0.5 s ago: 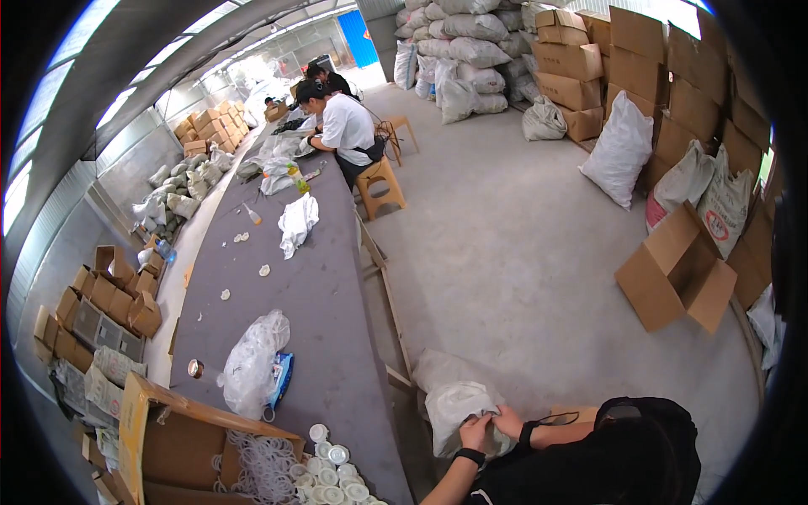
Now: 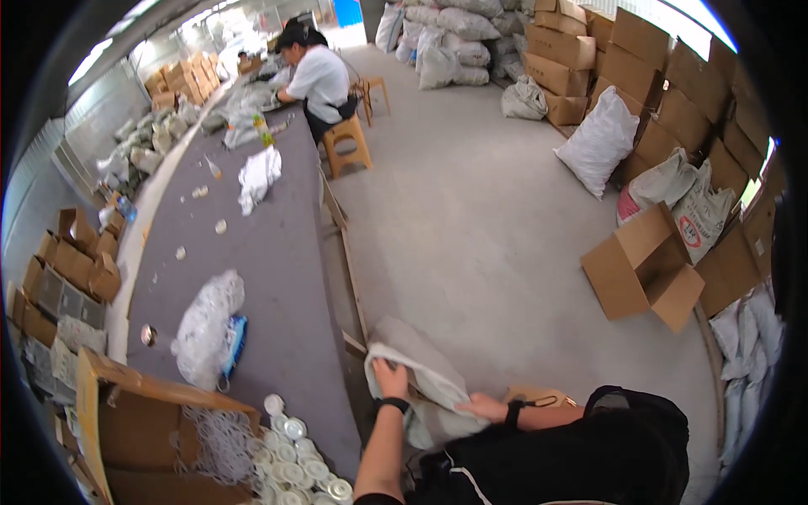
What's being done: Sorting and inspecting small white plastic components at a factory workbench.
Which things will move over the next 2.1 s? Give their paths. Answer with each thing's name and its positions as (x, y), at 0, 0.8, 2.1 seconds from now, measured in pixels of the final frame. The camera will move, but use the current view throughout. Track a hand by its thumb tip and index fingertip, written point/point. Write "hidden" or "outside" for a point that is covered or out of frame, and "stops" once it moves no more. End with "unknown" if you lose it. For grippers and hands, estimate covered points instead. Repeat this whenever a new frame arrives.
white woven sack: (420, 383) (399, 398) (409, 394)
left hand: (397, 364)/(384, 355) (331, 460)/(304, 455) (339, 432)/(325, 427)
right hand: (455, 404)/(457, 407) (423, 387)/(414, 394) (440, 380)/(427, 387)

